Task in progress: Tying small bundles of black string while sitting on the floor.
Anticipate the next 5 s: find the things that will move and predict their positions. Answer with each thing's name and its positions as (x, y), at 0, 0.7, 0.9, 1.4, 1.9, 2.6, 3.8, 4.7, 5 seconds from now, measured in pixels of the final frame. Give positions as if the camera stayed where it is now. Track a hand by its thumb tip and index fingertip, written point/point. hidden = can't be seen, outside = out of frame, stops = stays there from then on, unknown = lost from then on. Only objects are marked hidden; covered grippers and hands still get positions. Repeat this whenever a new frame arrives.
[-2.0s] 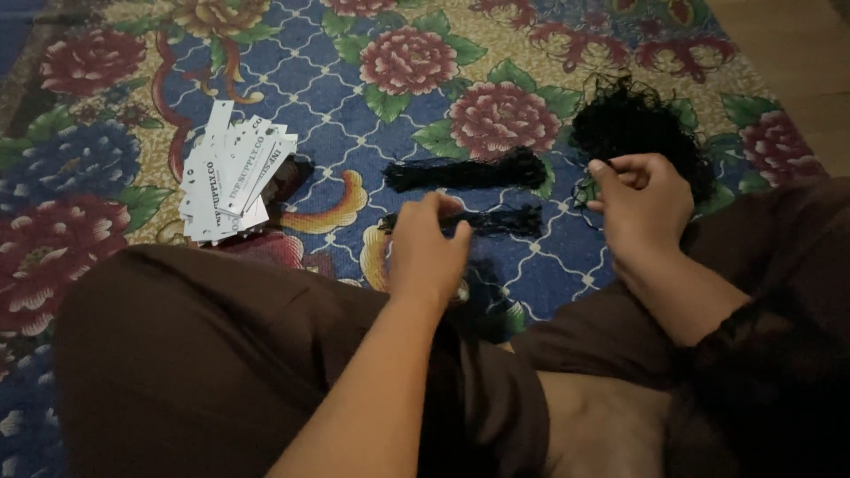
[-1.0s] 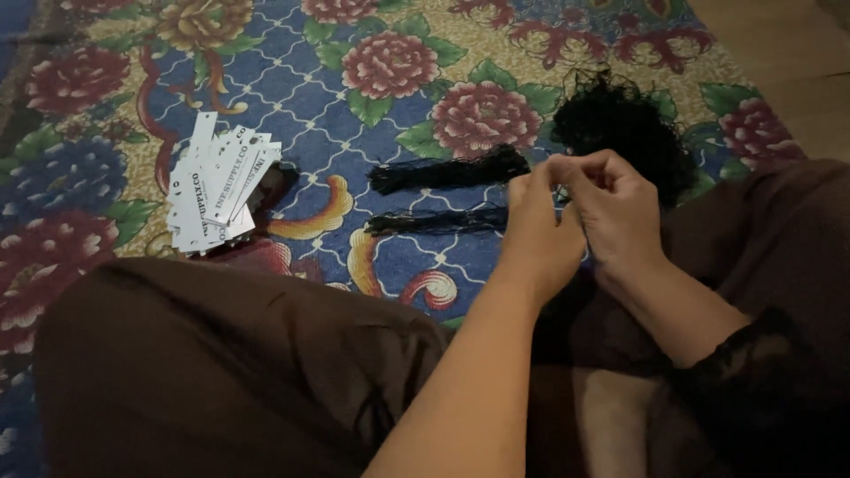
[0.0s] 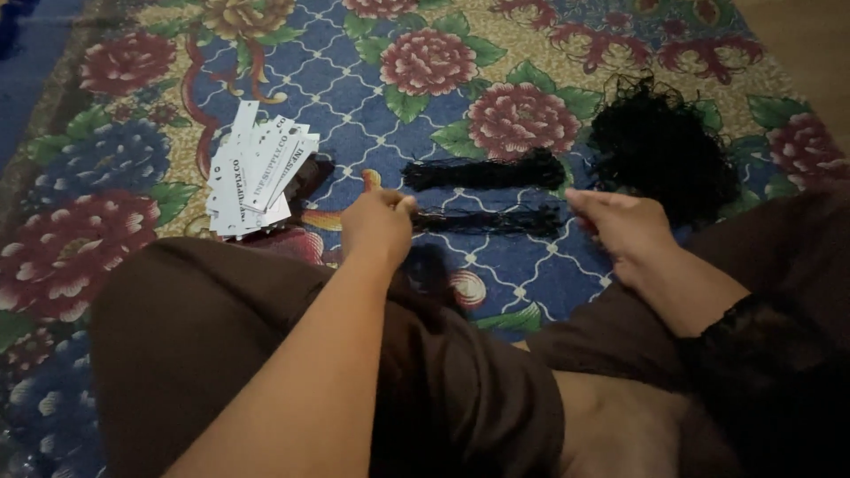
thin black string: hidden hidden hidden (591, 197) (588, 197) (550, 217) (523, 218) (504, 237) (496, 219)
left hand: (409, 202)/(409, 211) (407, 218)/(405, 223) (403, 222)/(402, 224) (403, 203)/(379, 208) (413, 202)/(393, 202) (548, 208)/(542, 219) (479, 230)/(482, 228) (497, 239)/(490, 239) (458, 224)/(448, 225)
right hand: (571, 197)/(579, 197) (550, 206)/(572, 210) (549, 212)/(565, 214) (618, 204)/(612, 183) (605, 183)/(614, 178) (544, 233)/(550, 223) (587, 163)/(570, 194) (514, 244)/(510, 235) (533, 228)/(528, 217)

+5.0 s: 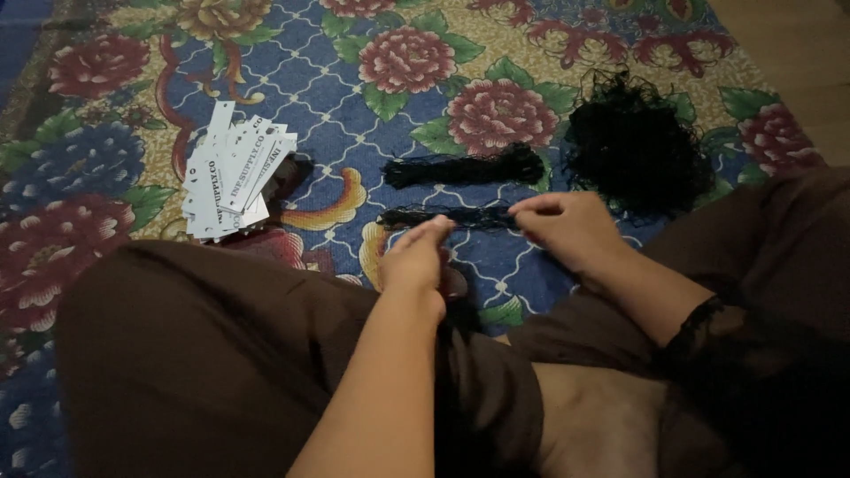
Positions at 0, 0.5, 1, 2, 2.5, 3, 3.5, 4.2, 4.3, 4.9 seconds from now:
tangled pile of black string: (634, 146) (634, 146) (634, 146) (634, 146) (634, 146) (634, 146) (634, 146) (616, 128) (615, 125) (629, 139)
thin black string: (481, 216) (469, 197) (463, 206) hidden hidden hidden hidden hidden hidden hidden
left hand: (443, 223)/(433, 224) (382, 194)/(388, 201) (386, 209)/(377, 214) (484, 253)/(485, 233) (476, 242)/(466, 227) (455, 224)/(445, 224) (451, 226)/(442, 226) (449, 218)/(443, 220) (449, 216)/(444, 218) (456, 217)/(450, 219)
right hand: (517, 225)/(512, 214) (552, 205)/(557, 188) (541, 208)/(553, 196) (518, 227)/(511, 220) (522, 217)/(527, 210) (581, 211)/(587, 197) (622, 204)/(629, 189) (632, 143)/(639, 132) (625, 145)/(631, 136) (603, 170)/(604, 174)

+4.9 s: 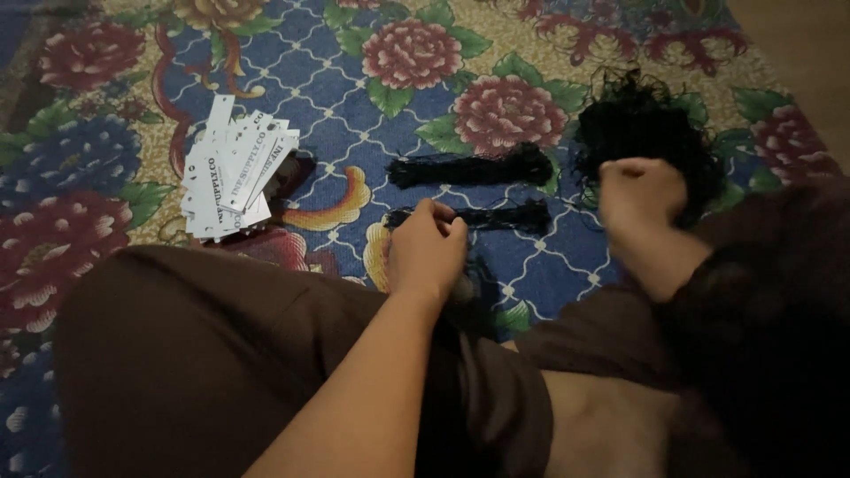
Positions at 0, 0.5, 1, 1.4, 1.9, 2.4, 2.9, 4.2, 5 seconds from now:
thin black string: (599, 173) (497, 238) (517, 228) (549, 246) (474, 222) (479, 234) (439, 226) (463, 212) hidden
left hand: (459, 224)/(453, 226) (497, 236)/(498, 241) (503, 237)/(503, 249) (526, 267)/(526, 279) (458, 205)/(474, 231) (460, 204)/(479, 232) (349, 220)/(378, 213) (395, 220)/(378, 226) (366, 213)/(373, 222)
right hand: (610, 175)/(610, 179) (483, 258)/(491, 248) (536, 210)/(531, 213) (614, 170)/(615, 170) (662, 156)/(620, 165) (496, 245)/(485, 249) (510, 212)/(499, 217) (538, 216)/(542, 211) (602, 153)/(605, 143)

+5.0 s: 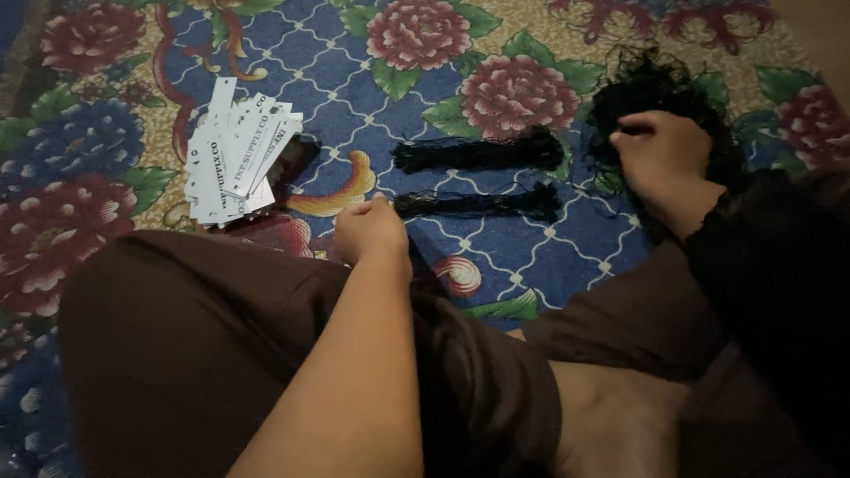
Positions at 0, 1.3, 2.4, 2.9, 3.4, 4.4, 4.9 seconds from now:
tangled pile of black string: (657, 122) (665, 128) (665, 128) (665, 128) (665, 128) (676, 124) (679, 126)
thin black string: hidden (533, 169) (545, 200) (565, 198) (580, 217) (539, 199) (510, 210)
left hand: (377, 200)/(384, 209) (467, 186)/(482, 203) (539, 206)/(534, 206) (545, 214)/(544, 216) (561, 218)/(576, 223) (523, 203)/(530, 202) (512, 211)/(512, 211)
right hand: (621, 138)/(624, 127) (554, 172)/(541, 159) (548, 172)/(544, 204) (585, 157)/(571, 169) (641, 153)/(627, 155) (629, 146)/(643, 143) (516, 211)/(510, 208)

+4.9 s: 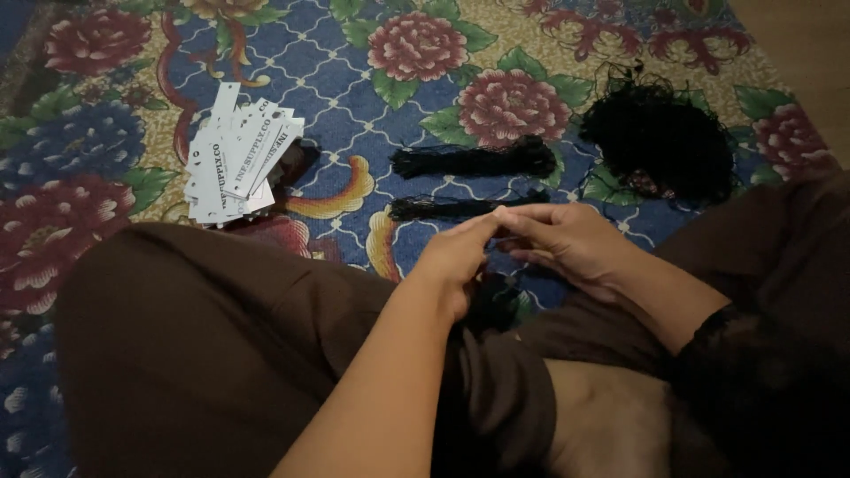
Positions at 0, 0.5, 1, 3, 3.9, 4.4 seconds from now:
thin black string: (498, 216) (499, 211) (477, 199) hidden hidden hidden
thin black string: hidden hidden hidden (591, 199) (508, 234) (507, 209)
left hand: (499, 217)/(500, 218) (484, 198)/(490, 193) (401, 196)/(401, 198) (414, 200)/(394, 203) (503, 232)/(502, 231) (472, 217)/(473, 222)
right hand: (504, 217)/(498, 214) (513, 219)/(514, 202) (552, 202)/(559, 187) (627, 177)/(617, 188) (503, 241)/(505, 255) (540, 209)/(539, 217)

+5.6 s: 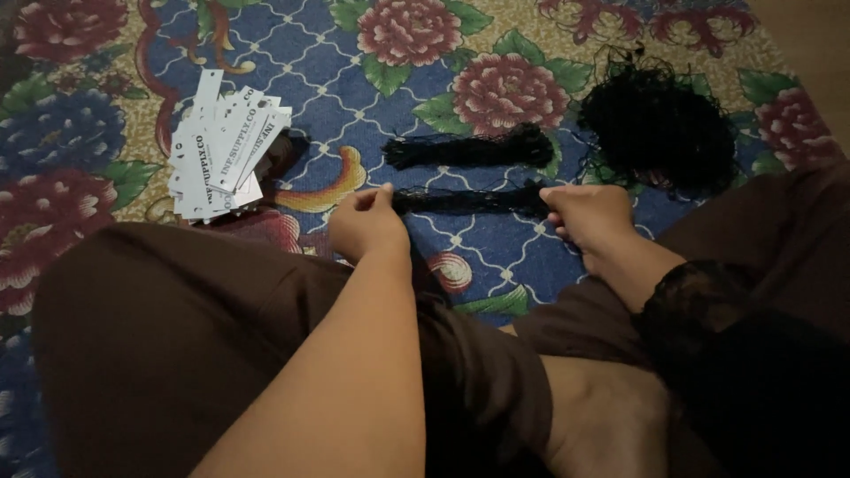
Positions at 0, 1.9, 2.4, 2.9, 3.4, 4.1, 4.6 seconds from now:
thin black string: hidden (597, 189) (561, 187) (508, 196) (512, 200) (502, 205) (499, 205)
left hand: (388, 186)/(380, 195) (385, 202)/(393, 203) (402, 201)/(414, 207) (508, 199)/(504, 213) (500, 198)/(505, 208) (496, 200)/(493, 211) (489, 202)/(500, 217)
right hand: (552, 197)/(553, 196) (630, 185)/(616, 175) (568, 190)/(571, 193) (510, 224)/(515, 229) (614, 164)/(613, 166) (600, 159)/(607, 156) (632, 155)/(641, 164)

